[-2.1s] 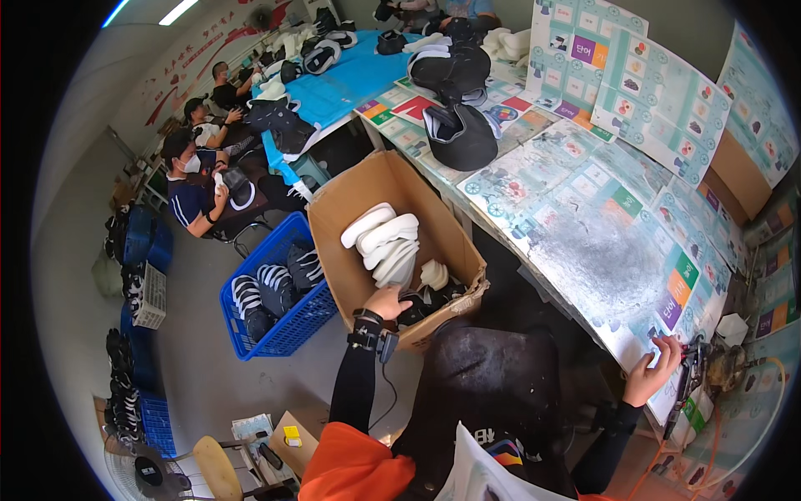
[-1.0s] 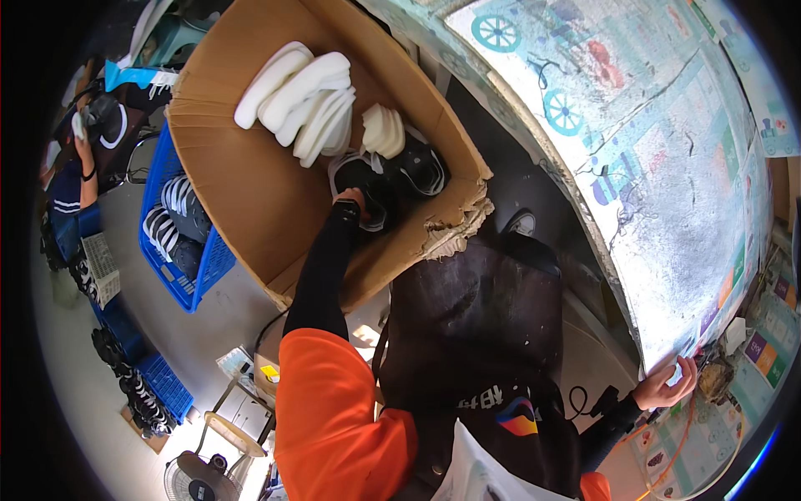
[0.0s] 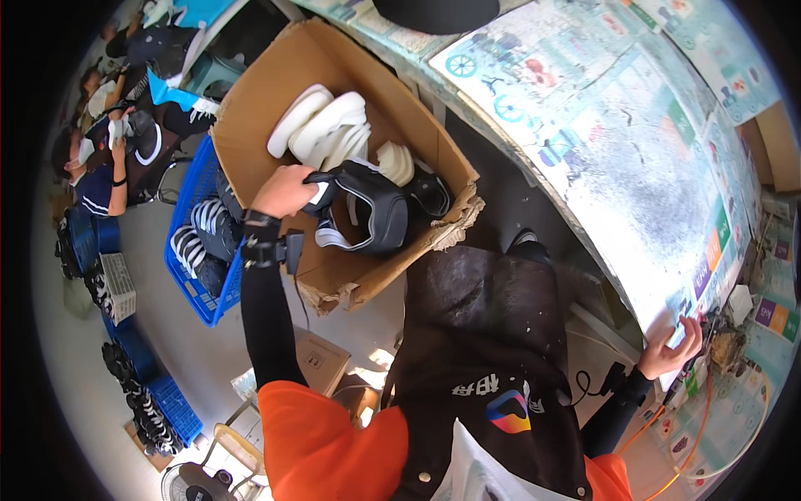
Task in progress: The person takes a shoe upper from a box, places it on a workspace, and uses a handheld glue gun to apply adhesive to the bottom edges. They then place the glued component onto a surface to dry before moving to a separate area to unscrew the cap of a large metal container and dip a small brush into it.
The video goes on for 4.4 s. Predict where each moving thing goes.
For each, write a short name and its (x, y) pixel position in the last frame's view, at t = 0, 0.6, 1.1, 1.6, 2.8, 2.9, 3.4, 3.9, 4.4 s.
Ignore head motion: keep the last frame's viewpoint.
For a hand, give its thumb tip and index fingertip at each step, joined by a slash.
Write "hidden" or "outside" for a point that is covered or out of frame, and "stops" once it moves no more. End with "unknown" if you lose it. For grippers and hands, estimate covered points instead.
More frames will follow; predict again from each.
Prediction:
black shoe upper with pale lining: (363, 208) (445, 393) (443, 369) (452, 360) (727, 288) (729, 277) (685, 197) stops
black and red glue spray gun: (691, 357) (691, 357) (691, 357) (691, 357) (691, 357) (691, 357) (700, 321) (710, 330) (718, 333)
left hand: (313, 187)/(313, 190) (375, 278)/(377, 244) (409, 328)/(408, 309) (399, 297)/(399, 307) (679, 128)/(675, 120) (691, 130)/(687, 129) (663, 108)/(654, 110) stops
right hand: (680, 329)/(685, 319) (505, 331)/(487, 295) (483, 327)/(483, 313) (477, 292)/(479, 291) (633, 286)/(610, 270) (643, 292)/(619, 285) (687, 328)/(699, 327) (697, 350)/(704, 319) (700, 345)/(699, 339)

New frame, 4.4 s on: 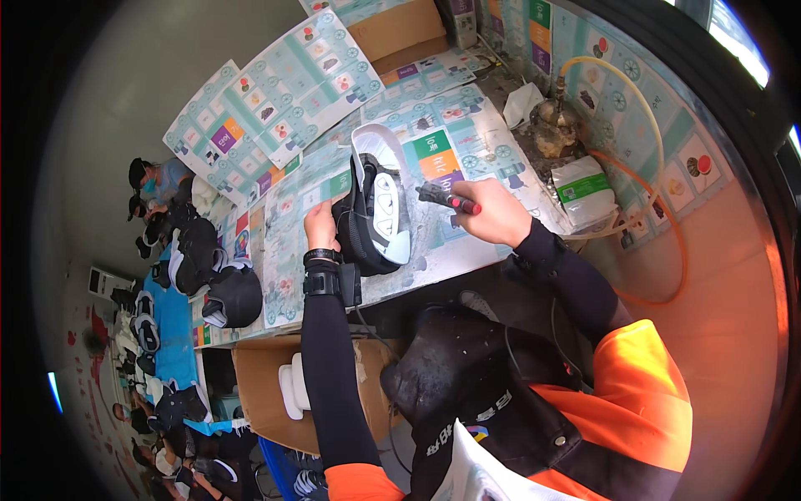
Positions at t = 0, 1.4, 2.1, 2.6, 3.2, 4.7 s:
black shoe upper with pale lining: (374, 204) (375, 210) (376, 214) (371, 204) (371, 222) (371, 258)
black and red glue spray gun: (448, 199) (439, 237) (443, 252) (441, 220) (437, 230) (451, 238)
left hand: (327, 200)/(331, 201) (324, 205)/(327, 204) (321, 213)/(323, 208) (320, 202)/(319, 202) (327, 214)/(322, 214) (337, 208)/(339, 229)
right hand: (466, 218)/(464, 217) (457, 241)/(455, 239) (466, 255)/(459, 253) (459, 230)/(456, 227) (458, 239)/(452, 238) (470, 248)/(463, 244)

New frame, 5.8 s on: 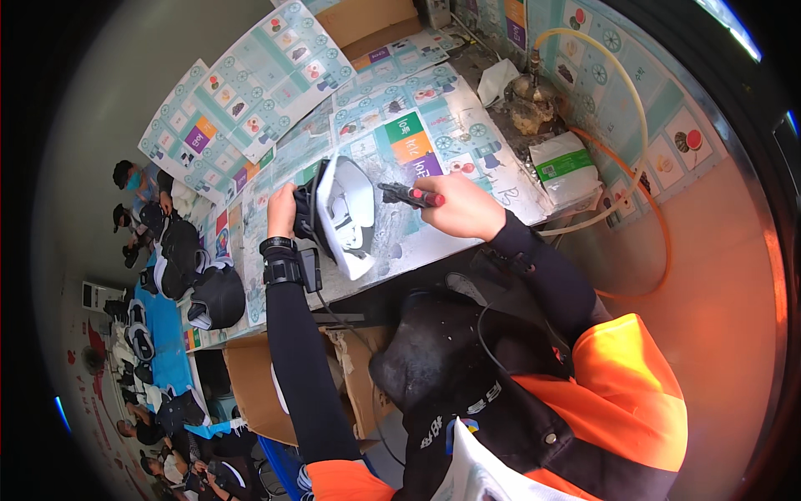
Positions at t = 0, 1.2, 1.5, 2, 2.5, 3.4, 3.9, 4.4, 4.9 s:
black shoe upper with pale lining: (335, 213) (342, 238) (343, 242) (342, 245) (346, 242) (343, 242) (330, 219) (300, 221) (343, 201)
black and red glue spray gun: (412, 195) (387, 205) (387, 218) (387, 241) (397, 244) (402, 253) (465, 189) (470, 186) (432, 192)
left hand: (292, 183)/(301, 191) (296, 198)/(298, 208) (293, 202)/(295, 214) (294, 208)/(295, 216) (295, 208)/(296, 216) (294, 206)/(295, 214) (333, 213)/(325, 213) (254, 216)/(247, 216) (367, 158)/(358, 155)
right hand: (429, 206)/(426, 205) (407, 214)/(403, 212) (408, 232)/(403, 226) (409, 253)/(407, 248) (417, 254)/(410, 243) (423, 261)/(419, 256) (472, 215)/(460, 209) (477, 210)/(459, 196) (449, 208)/(446, 201)

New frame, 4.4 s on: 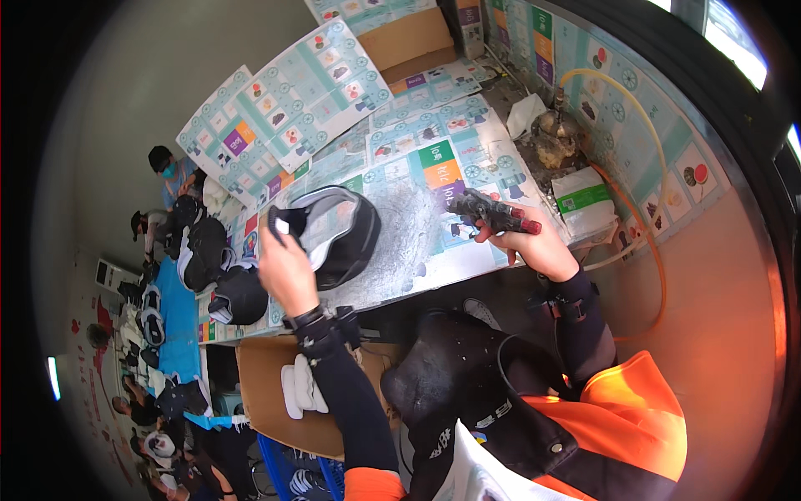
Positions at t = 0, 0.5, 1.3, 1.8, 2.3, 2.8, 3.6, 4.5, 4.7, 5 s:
black shoe upper with pale lining: (329, 234) (371, 220) (369, 214) (341, 169) (371, 170) (365, 174) (380, 198) (386, 203) stops
black and red glue spray gun: (492, 214) (455, 219) (446, 237) (456, 215) (459, 207) (457, 214) (478, 218) (469, 242) (468, 242) (476, 237)
left hand: (286, 225)/(279, 224) (397, 181)/(388, 177) (403, 181)/(395, 177) (363, 158)/(362, 151) (426, 163)/(421, 161) (420, 167)/(413, 162) (397, 223)/(378, 212) (403, 236)/(390, 226) stops
right hand: (497, 237)/(481, 223) (471, 233)/(469, 227) (470, 246)/(466, 243) (468, 230)/(467, 223) (477, 218)/(475, 213) (474, 222)/(473, 218) (486, 241)/(485, 234) (479, 259)/(478, 254) (478, 258)/(476, 254) (486, 256)/(483, 250)

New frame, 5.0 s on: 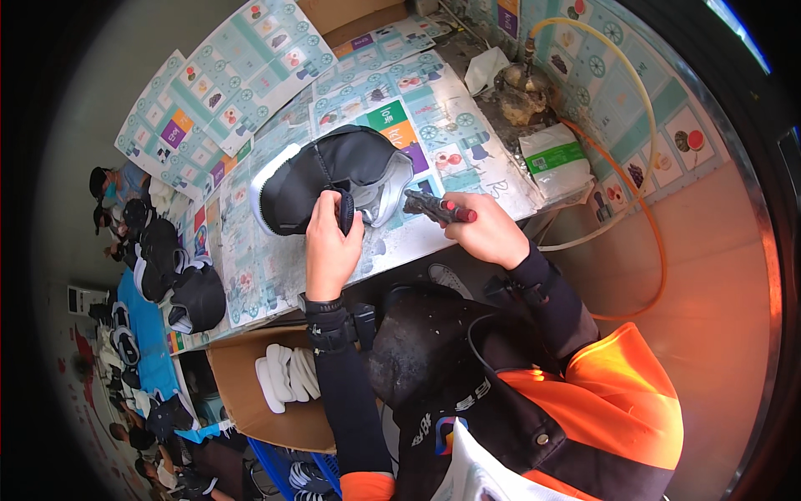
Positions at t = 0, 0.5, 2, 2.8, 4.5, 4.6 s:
black shoe upper with pale lining: (333, 180) (329, 179) (288, 254) (326, 214) (309, 213) (311, 211)
black and red glue spray gun: (438, 209) (452, 195) (502, 184) (458, 192) (464, 222) (463, 223)
left hand: (356, 212)/(340, 205) (336, 204)/(322, 201) (228, 299)/(227, 283) (334, 233)/(296, 213) (251, 201)/(242, 196) (255, 197)/(246, 190)
right hand: (450, 229)/(447, 222) (462, 215)/(462, 208) (422, 225)/(422, 175) (474, 218)/(467, 197) (473, 255)/(458, 230) (472, 258)/(456, 234)

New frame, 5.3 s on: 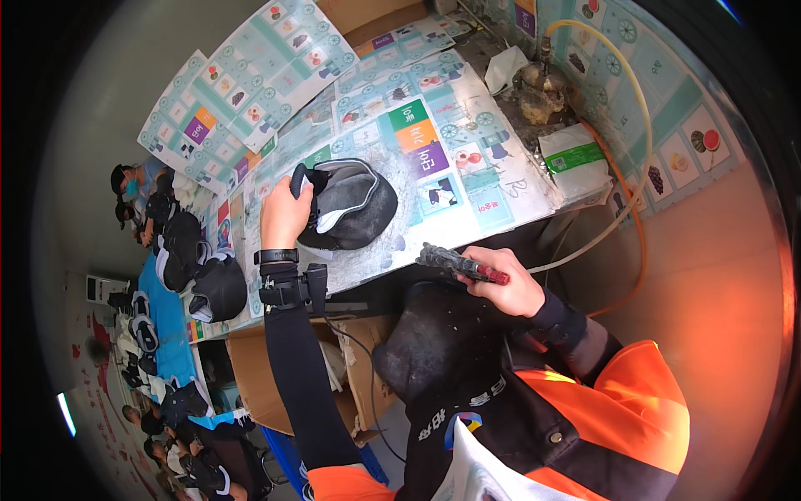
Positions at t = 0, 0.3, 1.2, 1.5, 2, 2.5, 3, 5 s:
black shoe upper with pale lining: (347, 204) (318, 194) (331, 204) (335, 209) (339, 212) (342, 208) (337, 329) (217, 293)
black and red glue spray gun: (462, 266) (480, 234) (447, 271) (459, 249) (461, 236) (447, 273) (519, 115) (486, 163)
left hand: (308, 186)/(295, 186) (274, 175)/(266, 166) (289, 181)/(287, 169) (302, 184)/(309, 172) (309, 193)/(320, 177) (314, 187)/(323, 174) (284, 314)/(279, 306) (231, 306)/(219, 303)
right hand: (479, 284)/(469, 272) (490, 263)/(476, 248) (467, 290)/(455, 278) (472, 266)/(461, 254) (471, 265)/(464, 255) (467, 291)/(455, 280) (531, 136)/(527, 107) (444, 216)/(458, 203)

